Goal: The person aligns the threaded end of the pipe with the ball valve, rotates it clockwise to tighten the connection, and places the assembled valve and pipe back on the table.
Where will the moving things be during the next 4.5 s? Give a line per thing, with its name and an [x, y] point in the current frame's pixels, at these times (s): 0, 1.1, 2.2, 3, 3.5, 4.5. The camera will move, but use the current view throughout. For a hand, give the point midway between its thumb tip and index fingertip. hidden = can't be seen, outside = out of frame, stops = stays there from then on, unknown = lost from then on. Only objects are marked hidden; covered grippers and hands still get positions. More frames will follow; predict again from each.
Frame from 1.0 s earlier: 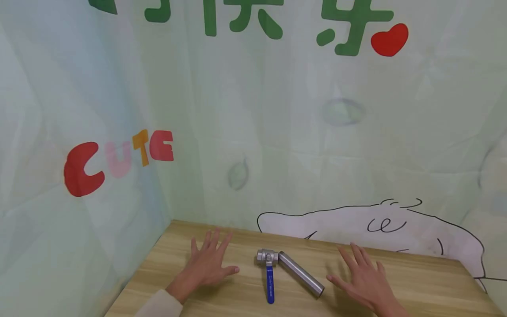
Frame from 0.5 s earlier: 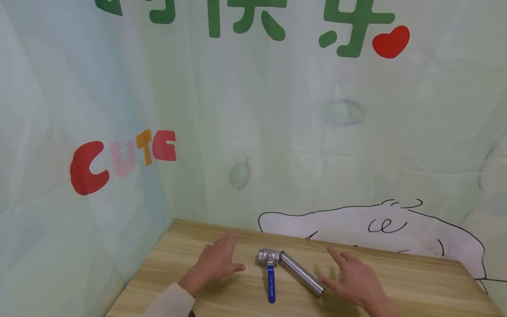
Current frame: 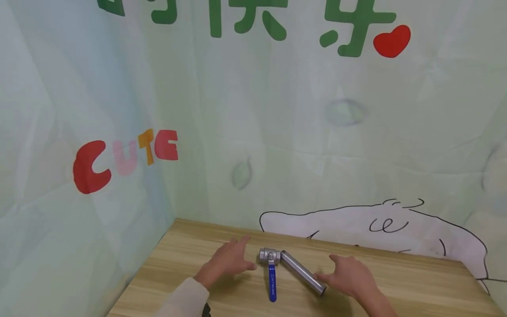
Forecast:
ball valve with blue handle: [272, 262] [272, 262] [271, 262] [273, 261] [269, 259] [263, 254]
threaded steel pipe: [303, 272] [303, 272] [303, 271] [305, 271] [303, 267] [304, 254]
left hand: [244, 249] [250, 252] [257, 254] [259, 256] [256, 253] [253, 246]
right hand: [312, 265] [302, 274] [302, 283] [304, 276] [309, 263] [311, 250]

